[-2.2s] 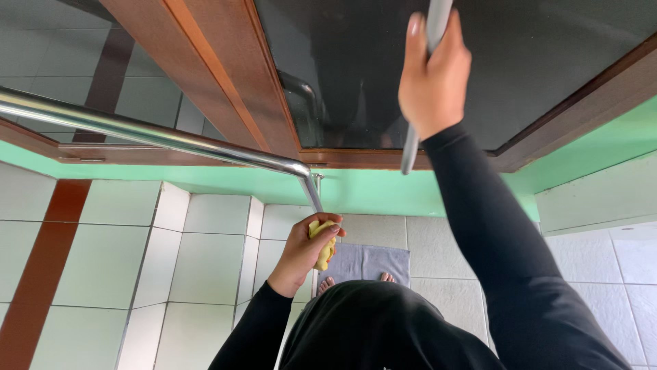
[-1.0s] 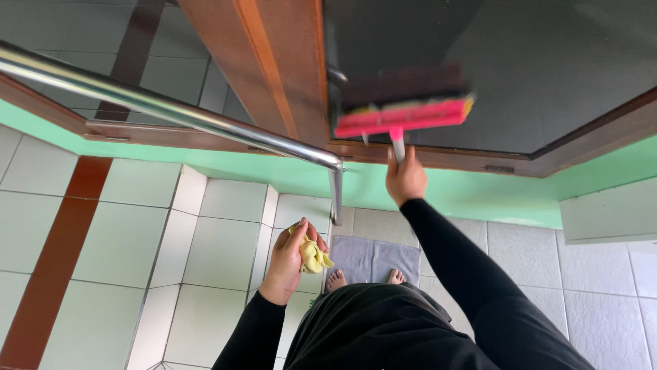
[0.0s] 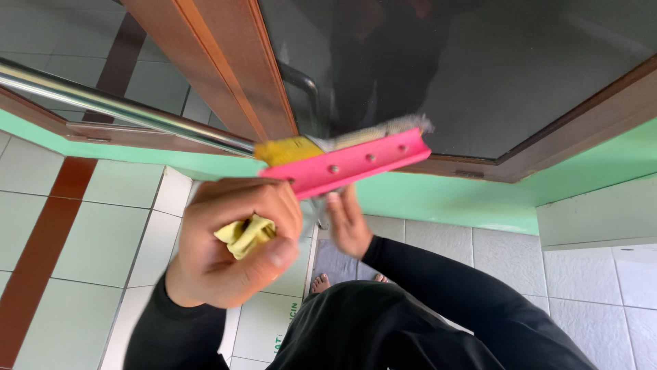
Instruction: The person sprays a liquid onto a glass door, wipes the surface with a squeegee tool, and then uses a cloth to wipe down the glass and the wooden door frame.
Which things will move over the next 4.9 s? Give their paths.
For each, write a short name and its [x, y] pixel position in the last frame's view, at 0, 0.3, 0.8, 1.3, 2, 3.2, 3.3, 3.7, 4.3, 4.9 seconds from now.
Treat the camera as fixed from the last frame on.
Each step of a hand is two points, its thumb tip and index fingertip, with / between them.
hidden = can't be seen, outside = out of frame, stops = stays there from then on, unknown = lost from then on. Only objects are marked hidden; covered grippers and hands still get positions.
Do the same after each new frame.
pink squeegee with grey handle: [339, 175] [281, 241] [295, 275] [354, 254] [558, 256] [358, 290] [337, 284] [268, 285] [265, 294] [265, 294]
yellow cloth: [246, 235] [349, 158] [249, 179] [332, 184] [540, 190] [346, 199] [366, 169] [385, 175] [363, 212] [332, 221]
clear spray bottle of blue cleaner: hidden hidden hidden outside outside [410, 209] [420, 190] [422, 194] [407, 214] [386, 217]
left hand: [289, 237]/[276, 243] [394, 164]/[363, 159] [226, 138]/[252, 153] [331, 149]/[342, 178] [557, 158]/[554, 185] [342, 187]/[343, 154] [312, 201]/[318, 178] [255, 276]/[261, 270] [337, 213]/[325, 164] [346, 199]/[346, 178]
right hand: [330, 195]/[325, 172] [262, 277]/[255, 274] [345, 342]/[310, 323] [619, 201]/[630, 198] outside [380, 214]/[359, 183] [393, 187]/[380, 172] [410, 184]/[403, 170] [401, 226]/[385, 196] [379, 235]/[360, 209]

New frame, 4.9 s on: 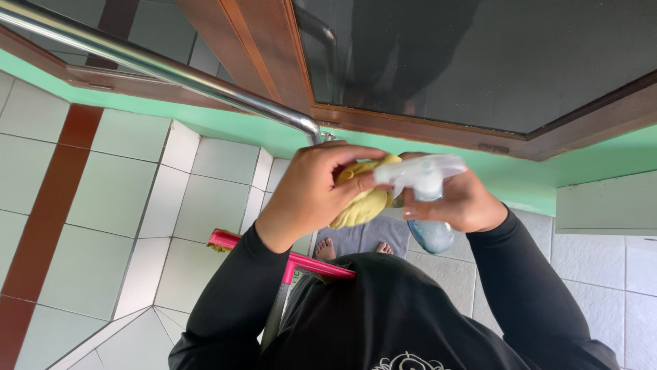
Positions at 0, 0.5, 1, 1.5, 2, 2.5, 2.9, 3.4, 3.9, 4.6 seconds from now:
pink squeegee with grey handle: [288, 270] [288, 270] [288, 270] [249, 298] [262, 293] [165, 272] [153, 251] [205, 290] [229, 365] [289, 331]
yellow cloth: [361, 199] [331, 187] [374, 169] [410, 185] [408, 202] [380, 196] [327, 202] [286, 161] [324, 181] [385, 214]
clear spray bottle of blue cleaner: [429, 206] [452, 202] [440, 206] [457, 222] [459, 228] [426, 216] [373, 212] [326, 201] [250, 323] [442, 226]
left hand: [382, 179]/[383, 155] [338, 143]/[332, 158] [344, 183]/[336, 149] [232, 320]/[227, 301] [278, 322]/[271, 306] [170, 271]/[173, 272] [148, 278]/[139, 282] [198, 317]/[189, 317] [191, 315]/[194, 309] [381, 196]/[416, 170]
right hand: [407, 219]/[391, 190] [431, 204]/[422, 163] [413, 206]/[403, 171] [444, 212]/[432, 189] [443, 212]/[430, 194] [410, 206]/[394, 183] [358, 209]/[335, 186] [295, 194]/[293, 175] [232, 359]/[221, 341] [420, 222]/[406, 202]

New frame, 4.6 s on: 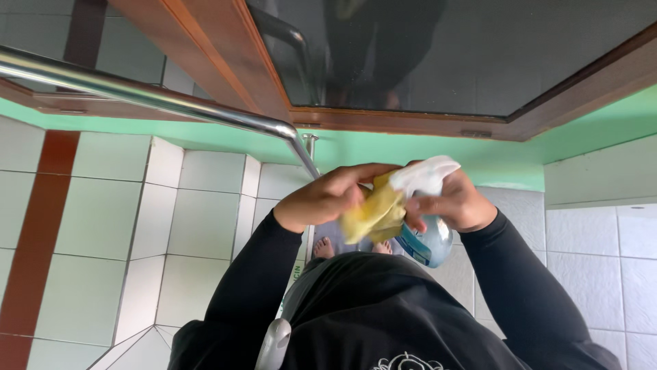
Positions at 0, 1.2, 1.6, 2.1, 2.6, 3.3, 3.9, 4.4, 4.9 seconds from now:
yellow cloth: [374, 211] [441, 132] [450, 153] [489, 188] [451, 156] [418, 194] [395, 164] [438, 200] [586, 129]
clear spray bottle of blue cleaner: [426, 216] [446, 191] [392, 187] [424, 175] [382, 170] [341, 197] [341, 179] [390, 172] [386, 183]
left hand: [367, 193]/[399, 164] [440, 217]/[439, 159] [393, 177]/[397, 166] [457, 218]/[425, 190] [418, 161]/[394, 161] [366, 184]/[353, 178] [356, 145]/[359, 138] [406, 189]/[401, 161] [424, 174]/[419, 161]
right hand: [408, 214]/[393, 197] [498, 206]/[478, 107] [458, 166]/[469, 129] [506, 167]/[516, 118] [479, 169]/[548, 113] [464, 166]/[492, 122] [420, 178]/[420, 141] [455, 204]/[455, 196] [622, 152]/[616, 118]

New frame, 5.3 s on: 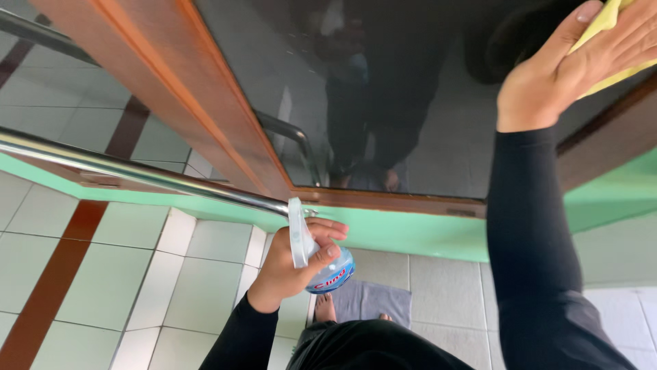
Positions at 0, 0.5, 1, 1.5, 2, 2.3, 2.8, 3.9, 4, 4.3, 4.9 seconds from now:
yellow cloth: [608, 31] outside [550, 28] [303, 148] [307, 132] [376, 9] [354, 180] [512, 56] [509, 44] [505, 141] outside
clear spray bottle of blue cleaner: [320, 259] [256, 211] [239, 205] [240, 208] [254, 210] [266, 205] [275, 198] [302, 190] [306, 186] [310, 185] [322, 192]
left hand: [338, 250]/[340, 239] [272, 209]/[278, 204] [252, 205]/[260, 200] [256, 205]/[262, 201] [271, 205]/[276, 203] [283, 200]/[286, 199] [293, 196]/[295, 196] [320, 191]/[318, 191] [323, 189]/[321, 189] [329, 187]/[327, 189] [337, 188]/[335, 193]
right hand: [570, 19]/outside [275, 19]/outside [459, 15]/outside [312, 168]/[292, 151] [323, 155]/[301, 140] [377, 42]/outside [376, 195]/[354, 184] [524, 63]/[538, 29] [530, 50]/[559, 12] [462, 148]/[503, 139] [586, 67]/[651, 57]

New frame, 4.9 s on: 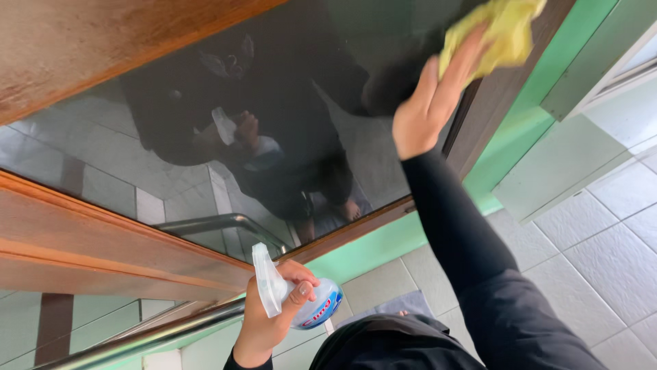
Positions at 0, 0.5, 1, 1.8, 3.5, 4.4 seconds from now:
yellow cloth: [495, 36] [247, 69] [253, 72] [118, 202] [355, 210] hidden
clear spray bottle of blue cleaner: [300, 296] [269, 313] [263, 321] [223, 360] [278, 297] [280, 287]
left hand: [311, 284]/[312, 287] [278, 300]/[281, 301] [273, 307]/[277, 308] [233, 346]/[236, 345] [293, 287]/[293, 288] [294, 278]/[295, 279]
right hand: [436, 70]/[474, 44] [225, 128]/[213, 83] [276, 113]/[264, 91] [159, 196]/[112, 189] [354, 224]/[363, 206] unknown

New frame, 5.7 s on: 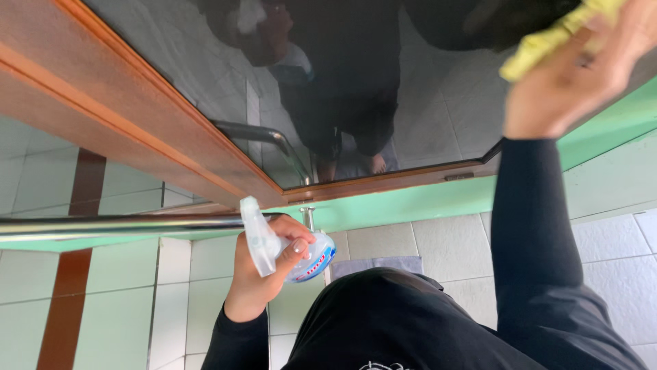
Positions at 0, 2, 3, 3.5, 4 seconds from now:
yellow cloth: hidden [524, 16] [179, 71] [287, 197] [206, 104]
clear spray bottle of blue cleaner: [293, 252] [265, 280] [246, 278] [234, 290] [244, 277]
left hand: [307, 244]/[306, 245] [289, 264]/[285, 226] [266, 266]/[268, 244] [253, 277]/[254, 255] [264, 266]/[267, 247]

